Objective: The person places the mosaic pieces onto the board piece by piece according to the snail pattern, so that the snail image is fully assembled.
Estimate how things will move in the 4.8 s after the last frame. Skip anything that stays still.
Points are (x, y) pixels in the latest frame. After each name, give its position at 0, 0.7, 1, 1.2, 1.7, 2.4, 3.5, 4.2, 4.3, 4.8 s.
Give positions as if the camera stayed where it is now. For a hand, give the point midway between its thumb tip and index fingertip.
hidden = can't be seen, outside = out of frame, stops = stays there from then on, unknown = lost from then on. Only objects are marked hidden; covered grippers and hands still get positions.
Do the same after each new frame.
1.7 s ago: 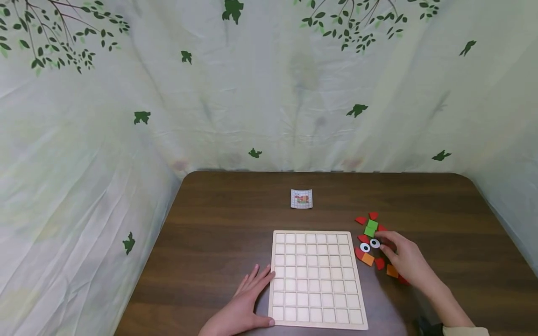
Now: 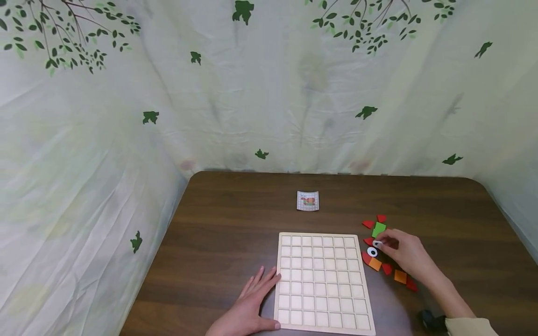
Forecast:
white eye tile: (377, 244) (338, 245) (323, 249) (314, 251) (308, 250) stops
right hand: (368, 244) (330, 245) (314, 248) (306, 250) (300, 249) (300, 251) (347, 254) (362, 250) stops

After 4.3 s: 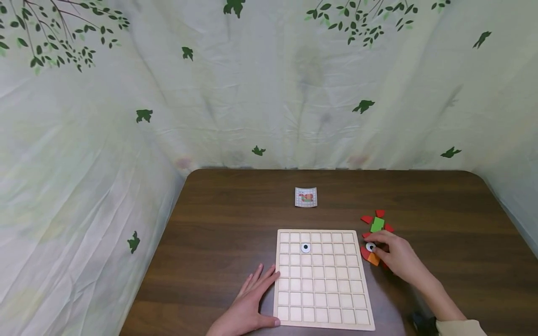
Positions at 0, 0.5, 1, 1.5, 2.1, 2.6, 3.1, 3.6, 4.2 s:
white eye tile: (371, 247) (370, 244) (372, 245) (372, 242) (345, 240) (322, 245) (301, 243) (295, 246) (295, 248)
right hand: (360, 245) (361, 244) (361, 246) (360, 243) (338, 241) (312, 245) (294, 244) (287, 244) (289, 246)

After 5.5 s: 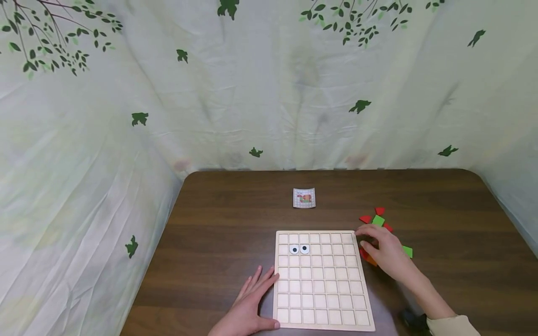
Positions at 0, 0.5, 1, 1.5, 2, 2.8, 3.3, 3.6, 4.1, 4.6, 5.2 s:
red quarter-circle tile: (367, 234) (367, 234) (367, 239) (366, 240) (358, 237) (325, 244) (307, 253) (299, 257) (295, 259) stops
right hand: (350, 240) (357, 235) (357, 241) (357, 242) (349, 238) (314, 245) (300, 252) (291, 257) (287, 259) (287, 260) (298, 257)

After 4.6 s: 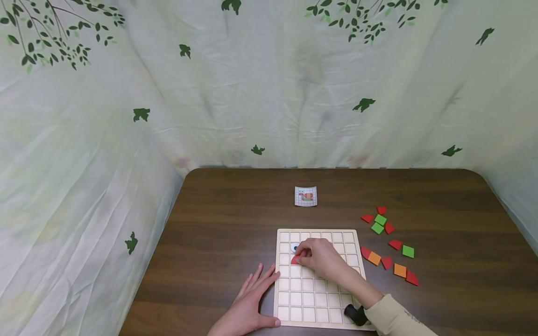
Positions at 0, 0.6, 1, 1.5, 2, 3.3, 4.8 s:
red quarter-circle tile: (366, 252) (366, 252) (366, 252) (366, 251) (366, 251) (367, 243) (334, 245)
right hand: (288, 259) (299, 256) (319, 252) (345, 251) (354, 251) (353, 241) (326, 244)

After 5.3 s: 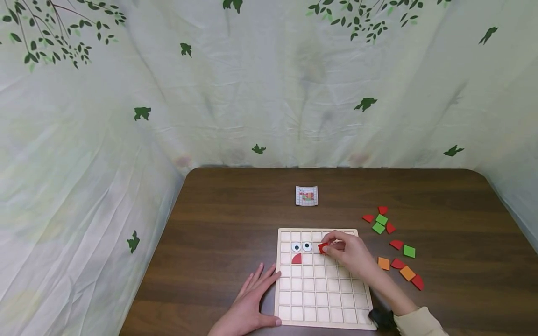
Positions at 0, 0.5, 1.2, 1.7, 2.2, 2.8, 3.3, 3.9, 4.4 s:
red quarter-circle tile: (323, 247) (311, 256) (306, 259) stops
right hand: (314, 247) (305, 253) (297, 257) (299, 259) (302, 261) (331, 261) (360, 260) (371, 266) (368, 265)

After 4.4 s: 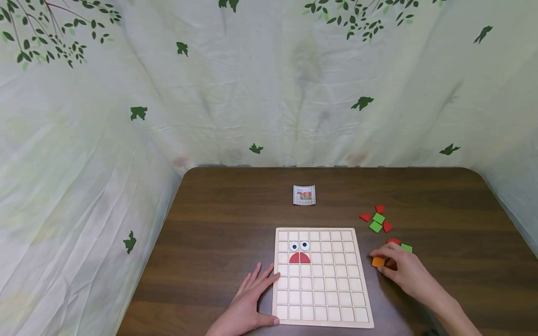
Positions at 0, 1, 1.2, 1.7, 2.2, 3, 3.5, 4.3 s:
orange square tile: (378, 262) (333, 255) (330, 256) stops
right hand: (366, 263) (323, 256) (319, 257) (318, 258) (319, 258) (322, 261) (343, 242) (358, 217)

